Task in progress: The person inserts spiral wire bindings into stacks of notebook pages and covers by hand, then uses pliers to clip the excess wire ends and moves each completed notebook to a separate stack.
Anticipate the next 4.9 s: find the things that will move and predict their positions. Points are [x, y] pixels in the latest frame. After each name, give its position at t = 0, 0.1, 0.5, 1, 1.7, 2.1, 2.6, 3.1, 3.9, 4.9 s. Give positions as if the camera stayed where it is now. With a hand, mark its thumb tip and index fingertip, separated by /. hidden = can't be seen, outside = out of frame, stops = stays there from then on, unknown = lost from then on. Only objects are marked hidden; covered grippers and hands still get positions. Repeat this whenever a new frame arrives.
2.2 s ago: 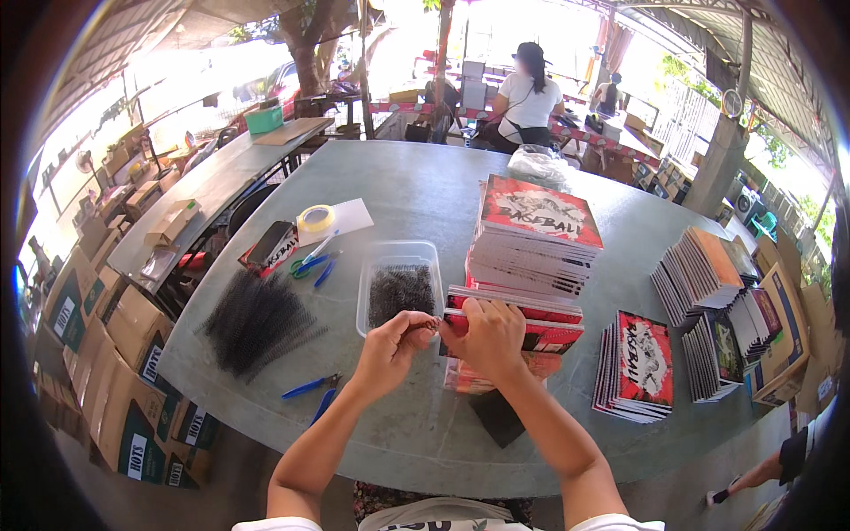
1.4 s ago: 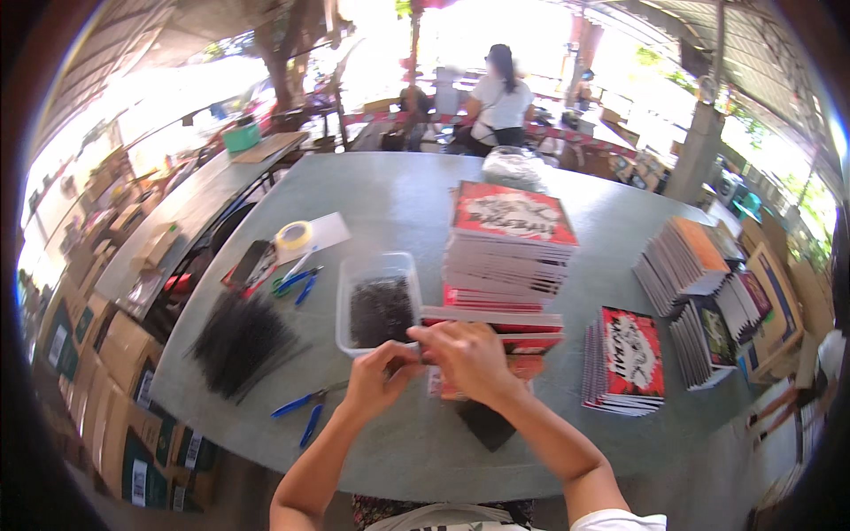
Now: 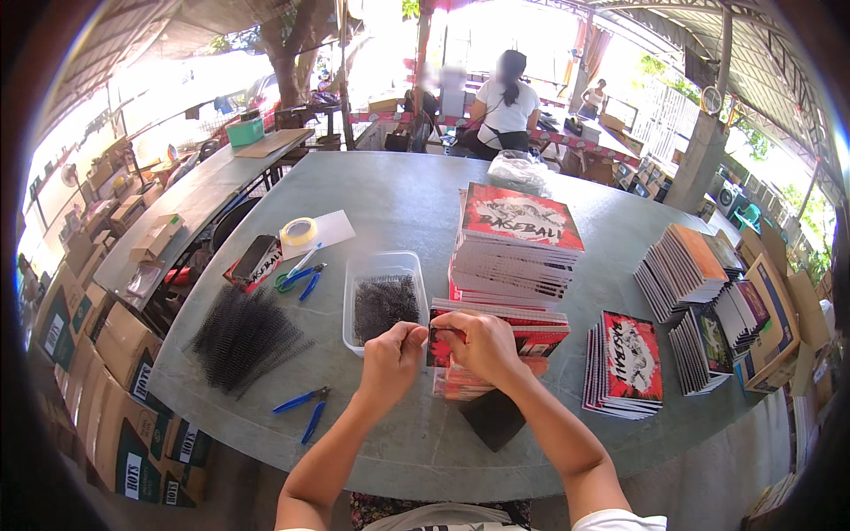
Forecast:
black rubber pad: [493, 418] [493, 418] [493, 418] [493, 418] [493, 418] [497, 424] [441, 360] [435, 425] [407, 338] [459, 319]
black spiral binding coil: [420, 332] [418, 331] [407, 341] [395, 328] [395, 320] [395, 321] [396, 323] [361, 346] [390, 333] [428, 326]
left hand: [423, 335]/[419, 328] [421, 327]/[419, 319] [410, 342]/[412, 338] [393, 347]/[395, 336] [390, 328]/[393, 311] [477, 406]/[481, 388] [420, 353]/[429, 333] [430, 408]/[440, 393] [406, 338]/[414, 320] [447, 307]/[450, 283]
right hand: [440, 335]/[436, 320] [438, 335]/[435, 322] [427, 340]/[428, 334] [428, 329]/[433, 320] [420, 334]/[431, 326] [428, 330]/[433, 321] [481, 338]/[484, 331] [428, 347]/[436, 339] [478, 345]/[476, 338] [534, 343]/[530, 337]

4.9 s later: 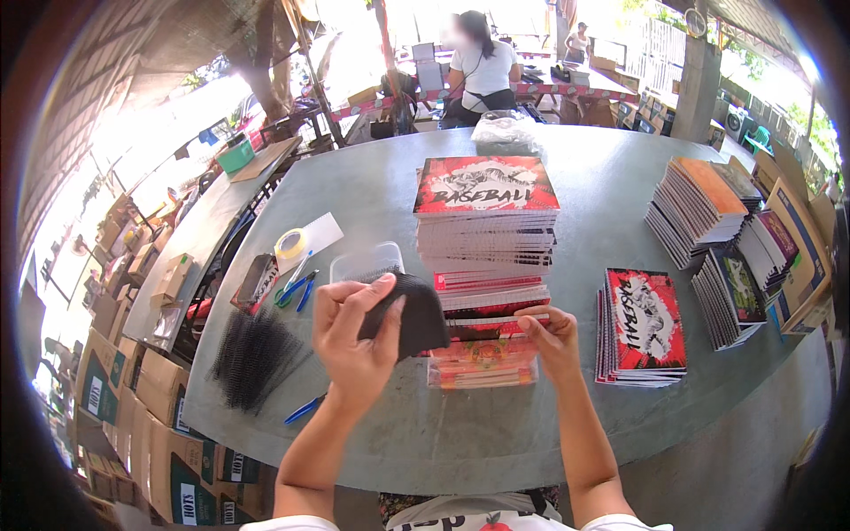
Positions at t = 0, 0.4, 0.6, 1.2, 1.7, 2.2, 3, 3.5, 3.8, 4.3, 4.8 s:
black rubber pad: [408, 316] [461, 372] [463, 347] [455, 414] [455, 414] [455, 414] [447, 348] [459, 335] [477, 348] [497, 332] [528, 362]
red Baseball notebook: [483, 329] [471, 326] [468, 326] [468, 338] [456, 331] [467, 324] [477, 329] [482, 333] [471, 327] [466, 322] [474, 339]
black spiral binding coil: [391, 323] [407, 318] [404, 314] [399, 341] [393, 340] [401, 330] [388, 326] [394, 328] [402, 324] [433, 322] [444, 341]
left hand: [394, 304]/[386, 281] [454, 352]/[461, 335] [446, 331]/[449, 315] [436, 347]/[440, 333] [428, 348]/[432, 331] [446, 338]/[448, 318] [439, 342]/[433, 318] [435, 327]/[431, 313] [462, 332]/[466, 320] [461, 305]/[459, 291] [508, 336]/[515, 321]
right hand: [518, 321]/[514, 314] [512, 321]/[508, 314] [508, 322]/[504, 316] [476, 353]/[460, 330] [475, 342]/[460, 321] [478, 336]/[473, 322] [502, 325]/[499, 320] [504, 333]/[493, 324] [518, 327]/[516, 319] [520, 319]/[507, 317] [541, 317]/[516, 325]

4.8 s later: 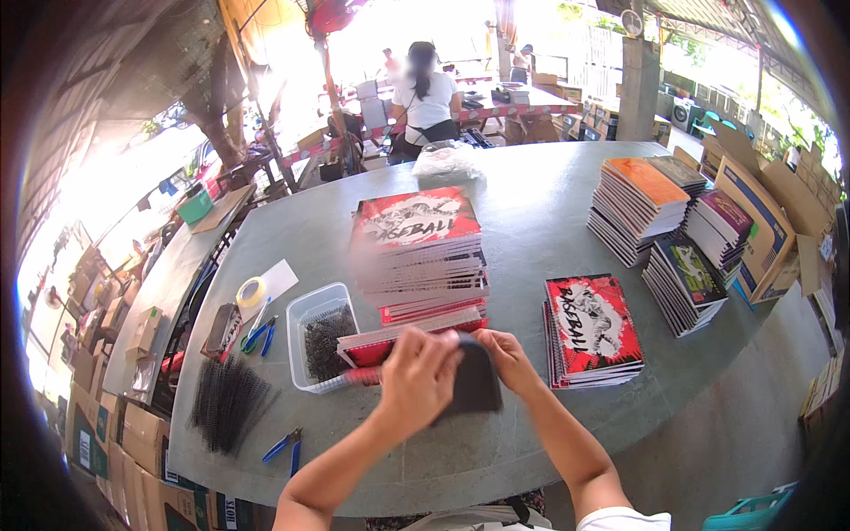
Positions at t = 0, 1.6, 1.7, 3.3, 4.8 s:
black rubber pad: [470, 378] [460, 447] stops
black spiral binding coil: [385, 368] [401, 362] [401, 357] [398, 355] [410, 361]
left hand: [446, 357]/[448, 342] [438, 361]/[432, 346] [433, 363]/[428, 345] [450, 346]/[442, 337] [457, 363]/[445, 347]
right hand: [478, 336]/[458, 347] [450, 350]/[451, 341] [456, 348]/[457, 335] [473, 330]/[458, 334] [473, 353]/[478, 341]

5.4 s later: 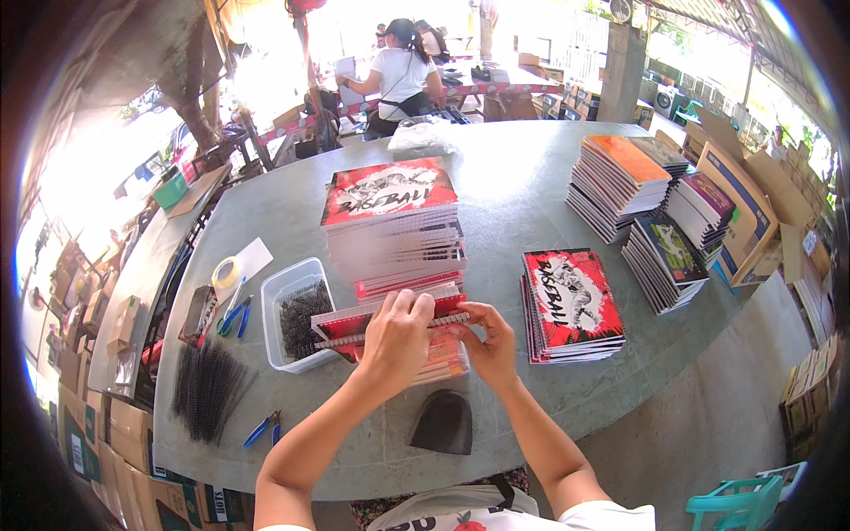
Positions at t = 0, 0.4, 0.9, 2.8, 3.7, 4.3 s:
blue-handled cutting pliers: [268, 426] [268, 426] [268, 426] [308, 363] [314, 407] [315, 415]
red Baseball notebook: [394, 339] [397, 336] [386, 343] [345, 346] [570, 296] [575, 298]
black spiral binding coil: [390, 333] [393, 329] [368, 337] [331, 336] [524, 307] [539, 305]
left hand: [433, 323]/[426, 316] [461, 327]/[459, 317] [417, 363]/[411, 338] [320, 370]/[319, 353] [322, 416]/[309, 396] [322, 423]/[303, 401]
right hand: [457, 325]/[456, 310] [459, 327]/[460, 315] [465, 317]/[464, 305] [322, 335]/[315, 324] [610, 287]/[603, 271] [615, 302]/[612, 283]

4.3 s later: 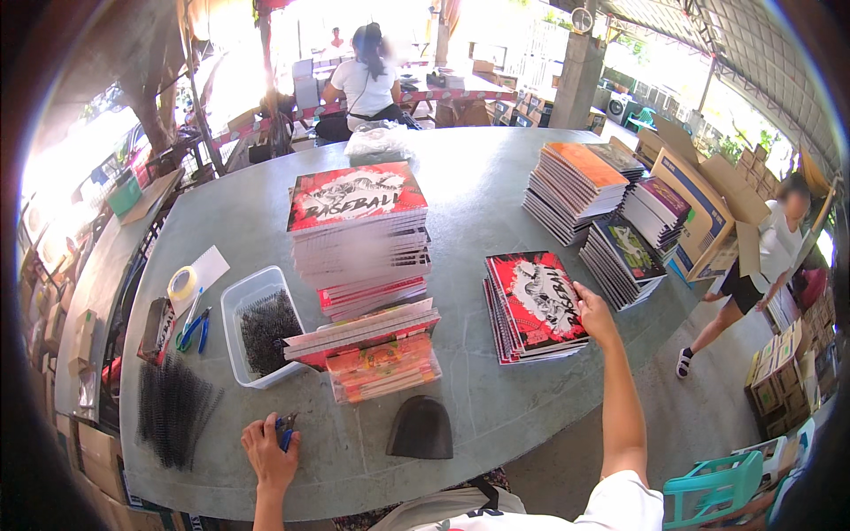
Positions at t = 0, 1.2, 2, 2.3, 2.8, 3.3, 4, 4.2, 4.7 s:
black spiral binding coil: hidden hidden hidden [211, 412] [204, 412] [240, 368] [292, 413] [267, 365] [252, 361]
left hand: [293, 439]/[271, 418] [257, 479]/[252, 444] [194, 447]/[188, 445] [205, 448]/[198, 449] [183, 425]/[180, 431] [246, 373]/[240, 356] [279, 354]/[295, 369] [271, 372]/[271, 366] [251, 364]/[252, 356]
right hand: [576, 302]/[573, 283] [447, 261]/[443, 252] [319, 352]/[294, 326] [326, 378]/[304, 369] [321, 357]/[303, 342] [293, 351]/[306, 340] [300, 358]/[296, 350] [308, 352]/[304, 343] [286, 346]/[283, 330]

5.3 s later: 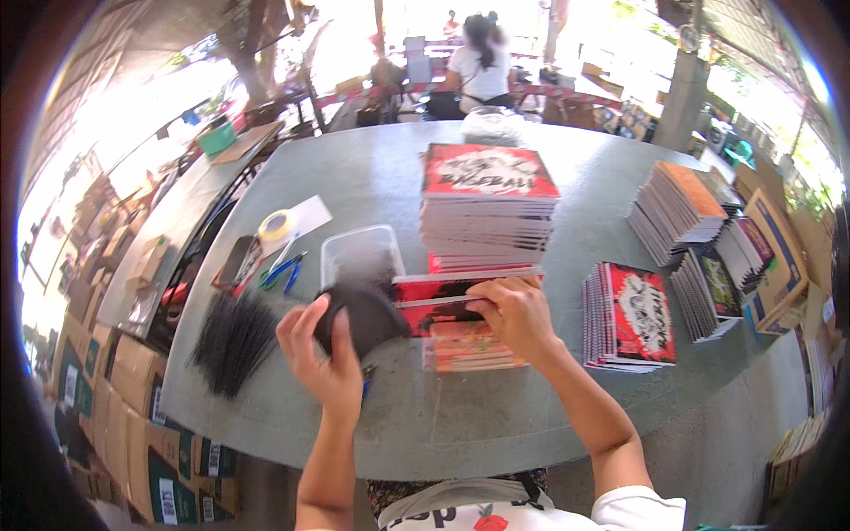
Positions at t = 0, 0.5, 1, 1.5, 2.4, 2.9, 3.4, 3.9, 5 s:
black rubber pad: [361, 319] [362, 319] [388, 308] [412, 300] [476, 343] [480, 302] [470, 401] stops
blue-handled cutting pliers: [367, 384] [367, 384] [367, 384] [367, 384] [367, 384] [367, 384] [367, 384] [367, 384] [365, 322]
red Baseball notebook: [465, 313] [467, 314] [470, 313] [479, 308] [460, 302] [450, 311] [452, 316] [446, 320] [451, 303]
black spiral binding coil: [348, 313] [359, 314] [390, 307] [451, 302] [444, 291] [434, 303] [438, 309] [436, 311] [445, 287]
left hand: [381, 347]/[376, 323] [362, 324]/[360, 303] [396, 312]/[398, 293] [416, 300]/[424, 278] [465, 315]/[476, 298] [482, 302]/[494, 280] [516, 318]/[513, 298] [516, 316]/[513, 309] [375, 335]/[379, 328]
right hand: [465, 307]/[471, 298] [457, 312]/[452, 307] [464, 318]/[454, 303] [493, 309]/[493, 296] [520, 287]/[495, 294] [520, 290]/[492, 298] [510, 317]/[496, 305] [511, 320]/[505, 311] [383, 296]/[390, 289]

